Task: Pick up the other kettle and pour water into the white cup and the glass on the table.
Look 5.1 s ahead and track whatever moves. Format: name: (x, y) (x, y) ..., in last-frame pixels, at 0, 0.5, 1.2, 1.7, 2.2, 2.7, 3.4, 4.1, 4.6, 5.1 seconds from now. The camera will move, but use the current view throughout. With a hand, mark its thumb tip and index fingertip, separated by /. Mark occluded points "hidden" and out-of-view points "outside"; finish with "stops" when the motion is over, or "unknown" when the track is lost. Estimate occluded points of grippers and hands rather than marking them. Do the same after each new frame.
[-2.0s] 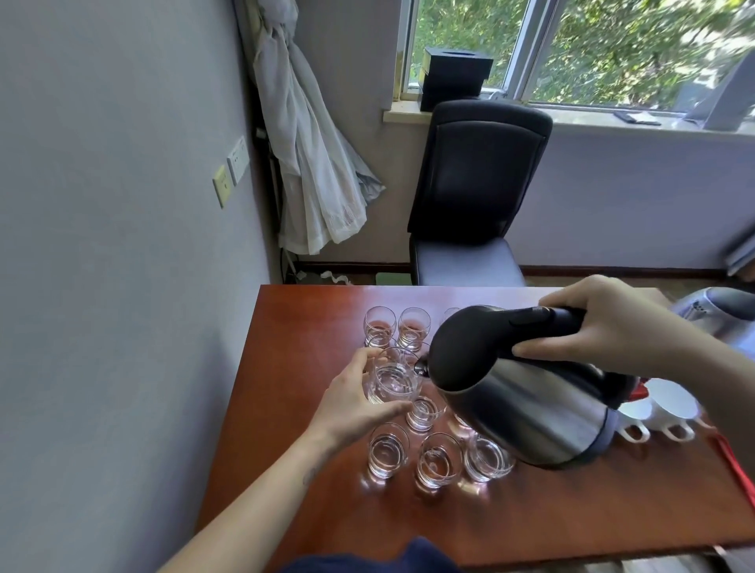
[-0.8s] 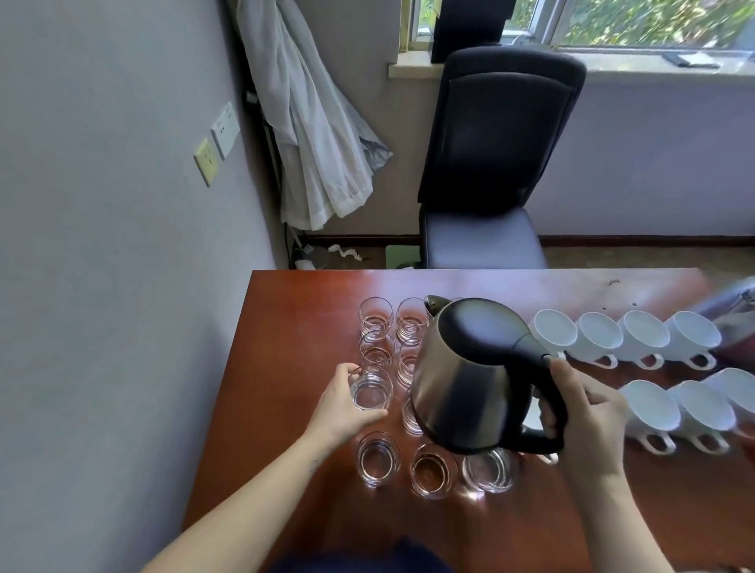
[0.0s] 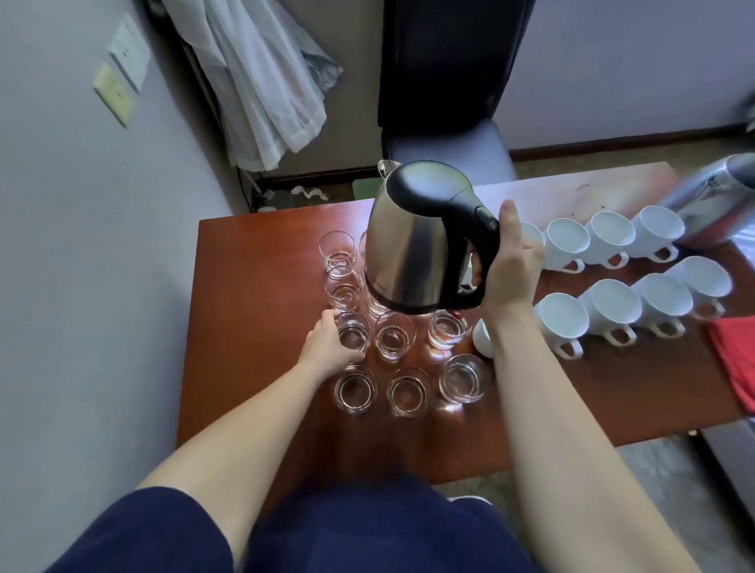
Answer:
steel kettle with black lid and handle: (425, 239) (455, 252) (455, 244) (451, 234) (425, 261) (420, 282) (439, 289) (443, 283) (449, 282) (449, 281)
clear drinking glass: (343, 291) (343, 291) (345, 287) (326, 272) (322, 261) (332, 271) (345, 286) (351, 286) stops
left hand: (366, 357)/(339, 317) (346, 311)/(310, 285) (360, 302)/(329, 270) (347, 291)/(319, 262) (339, 283)/(307, 246) (349, 295)/(328, 251) (365, 312)/(347, 265) stops
right hand: (505, 202)/(488, 250) (543, 228)/(515, 276) (546, 221)/(518, 278) (539, 189)/(518, 260) (468, 169)/(485, 246) (407, 179)/(442, 241) (413, 190)/(473, 233) (418, 182)/(476, 231) (419, 180)/(467, 230) (419, 176)/(480, 214)

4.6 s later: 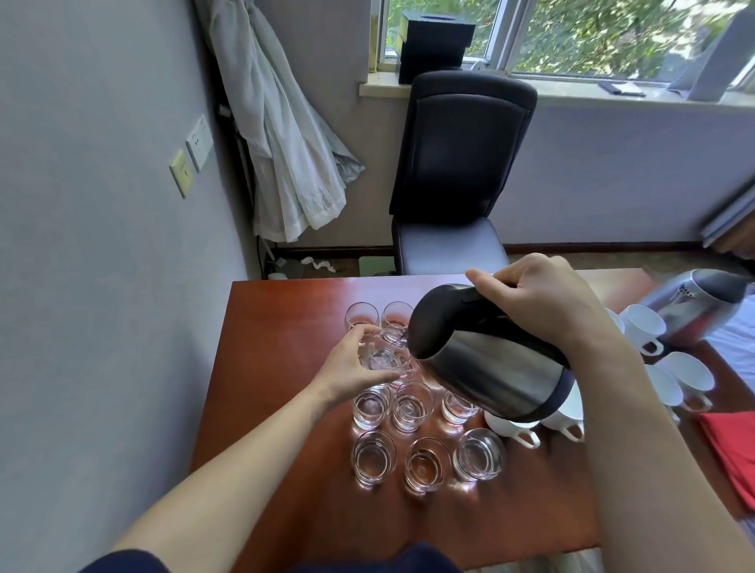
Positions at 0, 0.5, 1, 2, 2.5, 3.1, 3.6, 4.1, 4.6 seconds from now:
steel kettle with black lid and handle: (490, 353) (489, 353) (485, 357) (469, 310) (454, 301) (452, 298) (454, 296) (450, 316) (475, 379)
clear drinking glass: (385, 353) (383, 353) (379, 345) (350, 341) (367, 348) stops
clear drinking glass: (362, 317) (362, 317) (362, 317) (362, 317) (362, 317) (362, 317) (355, 309) (354, 300) (364, 350)
left hand: (401, 375)/(382, 333) (399, 374)/(381, 332) (395, 369)/(376, 331) (363, 366)/(339, 338) (382, 374)/(354, 346) (367, 334)/(344, 308) (367, 327)/(343, 302) (370, 324)/(347, 289) (381, 374)/(356, 326)
right hand: (469, 270)/(504, 312) (469, 268)/(514, 301) (489, 271)/(524, 314) (535, 269)/(525, 317) (516, 265)/(515, 314) (514, 267)/(506, 311) (512, 261)/(510, 310) (497, 263)/(507, 314) (520, 308)/(548, 362)

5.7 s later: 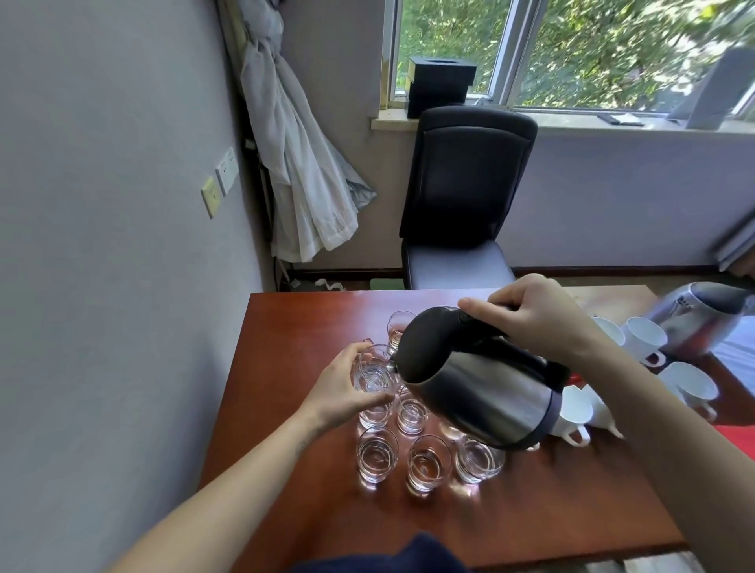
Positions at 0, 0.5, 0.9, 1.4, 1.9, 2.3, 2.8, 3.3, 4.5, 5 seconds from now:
steel kettle with black lid and handle: (478, 379) (482, 370) (483, 360) (484, 361) (485, 360) (485, 360) (487, 358) (491, 358) (459, 362) (465, 311)
clear drinking glass: (375, 371) (379, 372) (381, 372) (380, 378) (380, 378) (380, 379) (381, 380) (382, 381) (368, 338) (366, 305)
left hand: (398, 399)/(374, 351) (398, 400)/(379, 349) (400, 399)/(381, 350) (399, 404)/(381, 356) (398, 406)/(379, 358) (399, 407)/(378, 358) (397, 408)/(378, 358) (397, 409)/(378, 359) (387, 354)/(362, 322) (381, 317)/(359, 292)
right hand: (457, 301)/(522, 323) (449, 296)/(506, 321) (444, 294)/(501, 305) (441, 296)/(498, 307) (439, 296)/(500, 305) (436, 296)/(499, 305) (437, 294)/(502, 303) (438, 294)/(504, 301) (498, 302)/(520, 346) (510, 276)/(527, 318)

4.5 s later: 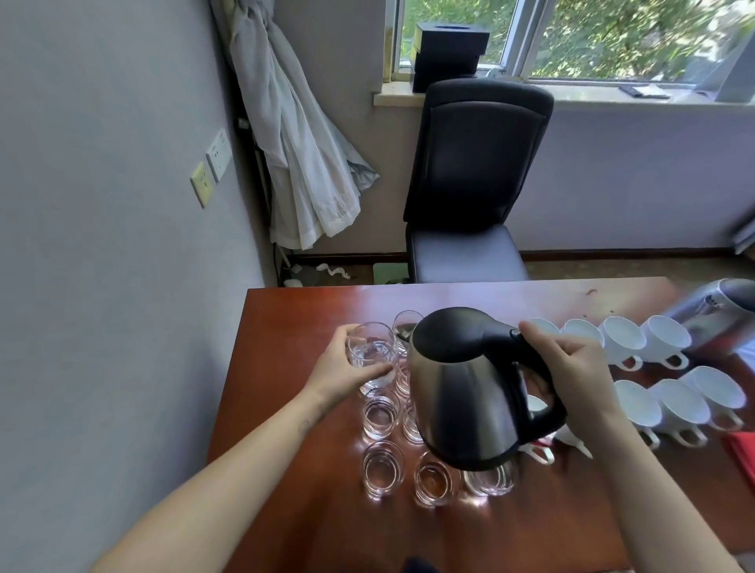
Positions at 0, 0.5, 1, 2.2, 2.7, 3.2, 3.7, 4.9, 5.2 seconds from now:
steel kettle with black lid and handle: (474, 389) (481, 328) (478, 326) (477, 347) (471, 341) (465, 335) (460, 329) (474, 325) (476, 326)
clear drinking glass: (372, 350) (369, 305) (371, 325) (367, 333) stops
left hand: (393, 369)/(366, 331) (386, 320)/(362, 292) (383, 340)/(362, 310) (449, 388)/(436, 352) (459, 370)/(434, 348) (450, 360)/(432, 353) (447, 345)/(435, 352) (462, 341)/(452, 354) (462, 343)/(454, 356)
right hand: (520, 321)/(545, 374) (533, 289)/(553, 338) (528, 298)/(531, 334) (500, 283)/(527, 331) (473, 280)/(496, 302) (460, 278)/(479, 291) (453, 273)/(471, 285) (460, 269)/(480, 281) (460, 269)/(482, 281)

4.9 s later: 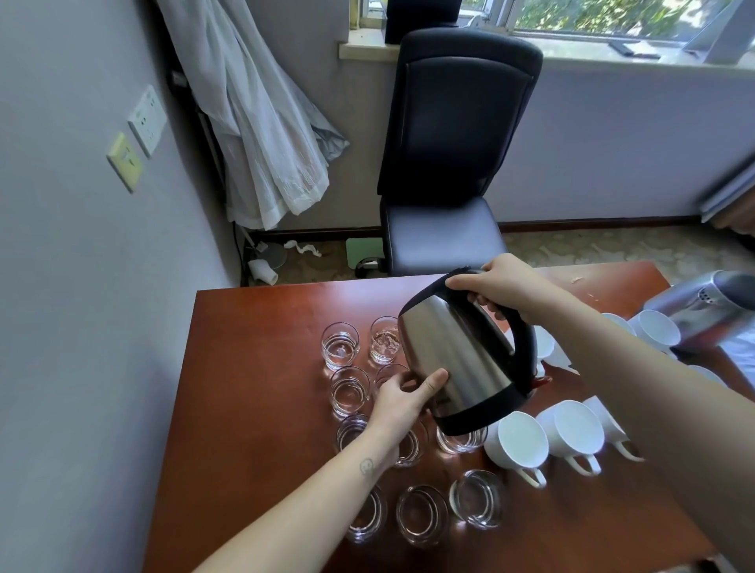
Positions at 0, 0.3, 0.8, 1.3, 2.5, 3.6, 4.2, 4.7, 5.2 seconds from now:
steel kettle with black lid and handle: (465, 352) (466, 352) (465, 353) (470, 368) (486, 425) (490, 424) (492, 428) stops
left hand: (451, 376)/(437, 378) (451, 376)/(440, 381) (452, 375)/(439, 379) (449, 392)/(429, 381) (477, 458)/(446, 439) (480, 458)/(454, 445) (482, 459)/(459, 450) stops
right hand: (447, 284)/(471, 298) (448, 284)/(474, 299) (450, 284)/(474, 300) (468, 295)/(491, 317) (467, 340)/(496, 361) stops

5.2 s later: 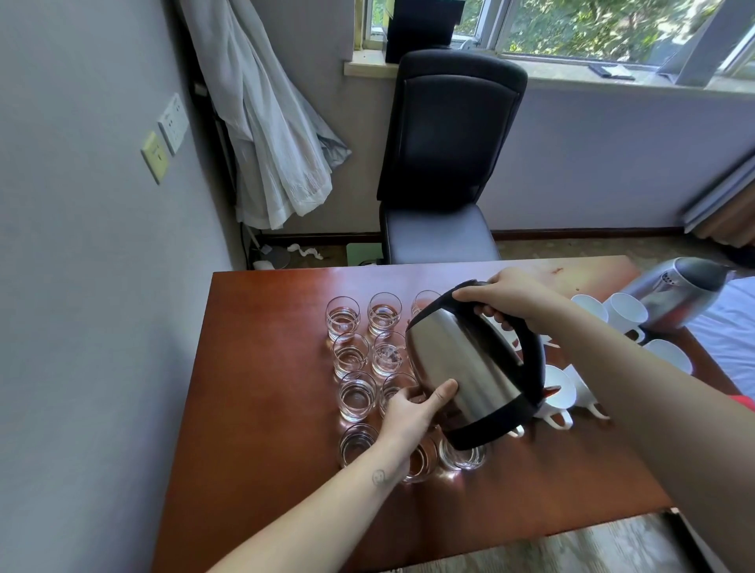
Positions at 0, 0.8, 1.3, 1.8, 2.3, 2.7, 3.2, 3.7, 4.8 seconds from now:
steel kettle with black lid and handle: (472, 365) (480, 373) (505, 385) (527, 397) (551, 420) (547, 413) (535, 382) (517, 351) (509, 346)
left hand: (463, 385)/(446, 392) (465, 388)/(444, 385) (479, 407)/(463, 401) (515, 414)/(483, 404) (543, 437)/(500, 419) (528, 428)/(491, 408) (516, 396)/(488, 395) (499, 360)/(485, 375) (496, 357)/(480, 362)
right hand: (455, 293)/(478, 311) (485, 303)/(502, 325) (510, 315)/(530, 335) (538, 326)/(554, 348) (566, 346)/(584, 368) (563, 339)/(580, 363) (549, 310)/(565, 333) (520, 283)/(537, 303) (509, 280)/(526, 297)

